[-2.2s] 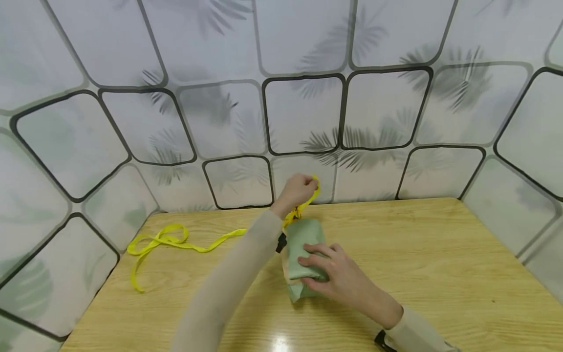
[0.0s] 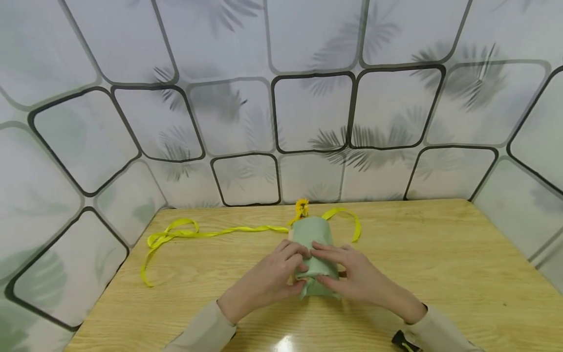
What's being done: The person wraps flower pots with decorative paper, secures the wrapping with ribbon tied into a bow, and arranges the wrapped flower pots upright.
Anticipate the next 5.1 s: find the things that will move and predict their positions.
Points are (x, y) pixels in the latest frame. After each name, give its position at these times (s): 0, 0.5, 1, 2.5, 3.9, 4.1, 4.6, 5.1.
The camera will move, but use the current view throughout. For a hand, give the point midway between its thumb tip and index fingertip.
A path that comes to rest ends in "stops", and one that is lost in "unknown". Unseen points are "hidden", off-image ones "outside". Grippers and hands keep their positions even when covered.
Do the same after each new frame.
yellow ribbon: (220, 233) (220, 233) (227, 231) (251, 240) (277, 239) stops
left hand: (304, 277) (307, 276) (317, 274) (316, 272) (314, 268) (312, 268) (310, 264) (305, 256)
right hand: (313, 265) (333, 253) (360, 226) (387, 221) (381, 239) (349, 244) (320, 262) (319, 263)

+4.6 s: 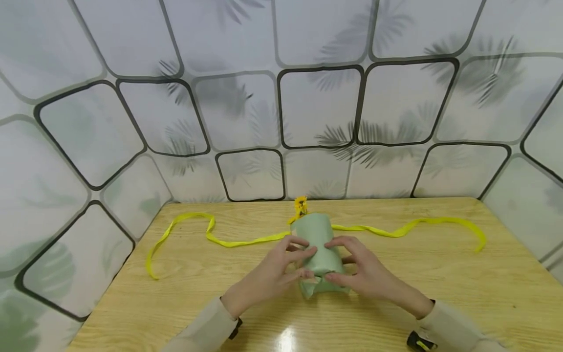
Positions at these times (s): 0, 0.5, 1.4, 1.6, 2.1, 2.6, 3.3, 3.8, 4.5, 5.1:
flower pot wrapped in green paper: (316, 247) (318, 247) (319, 242) (318, 229) (308, 218) (308, 220) (313, 233) (311, 234) stops
left hand: (315, 262) (310, 254) (308, 250) (307, 239) (295, 223) (297, 223) (302, 239) (302, 239) (294, 238) unknown
right hand: (325, 260) (324, 261) (326, 261) (325, 248) (318, 225) (316, 225) (323, 245) (309, 249) (306, 254) (306, 253)

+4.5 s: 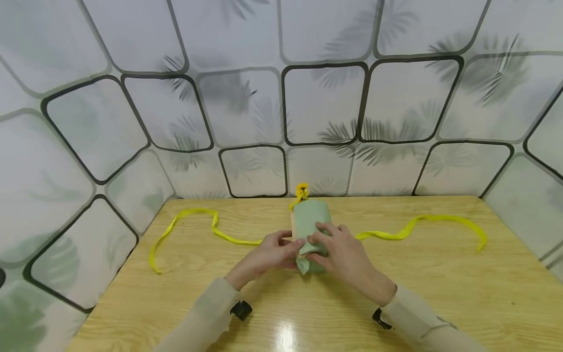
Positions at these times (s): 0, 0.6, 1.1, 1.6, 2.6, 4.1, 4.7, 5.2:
yellow ribbon: (361, 236) (319, 240) (289, 244) (290, 244) (289, 244) (307, 229) (309, 234) (308, 234)

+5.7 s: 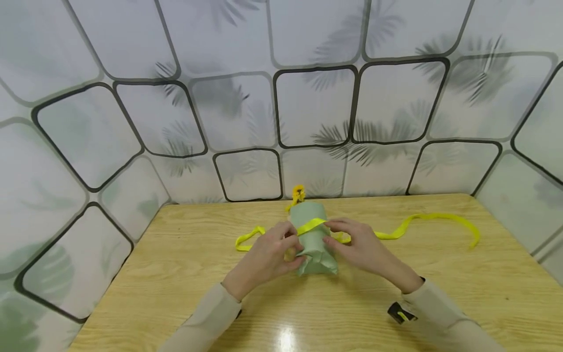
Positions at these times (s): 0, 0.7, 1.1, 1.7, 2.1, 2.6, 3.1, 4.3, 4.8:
yellow ribbon: (313, 225) (323, 222) (332, 218) (346, 233) (350, 240) (330, 233) (334, 235) (366, 231) (367, 231)
right hand: (323, 233) (354, 221) (380, 216) (398, 234) (386, 238) (332, 233) (337, 235) (388, 230) (415, 226)

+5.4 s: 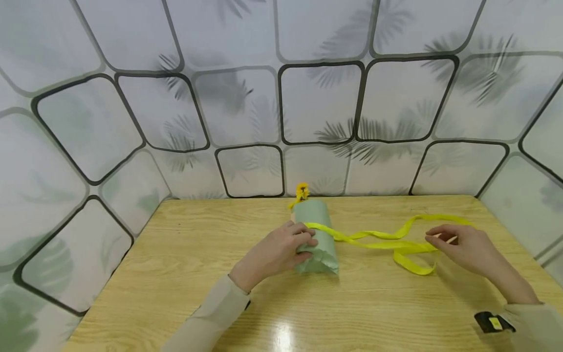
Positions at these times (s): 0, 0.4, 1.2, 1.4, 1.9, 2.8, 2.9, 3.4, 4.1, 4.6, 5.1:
yellow ribbon: (374, 241) (374, 241) (372, 237) (372, 237) (373, 236) (349, 241) (347, 241) (343, 240) (329, 232) (363, 227) (363, 227)
right hand: (426, 235) (426, 248) unknown

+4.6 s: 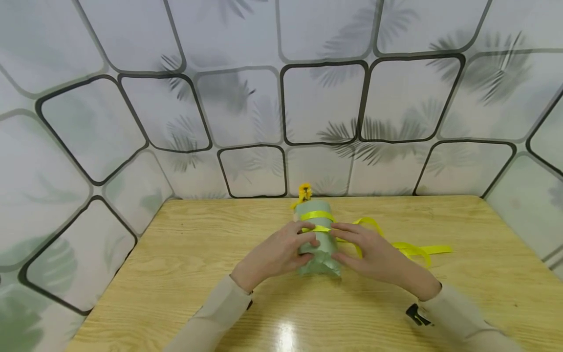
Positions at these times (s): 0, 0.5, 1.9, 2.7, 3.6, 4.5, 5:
yellow ribbon: (361, 223) (361, 223) (315, 227) stops
left hand: (314, 253) (313, 254) (276, 203) (196, 217) (291, 222) (293, 215) (268, 221)
right hand: (333, 244) (318, 245) (313, 246) stops

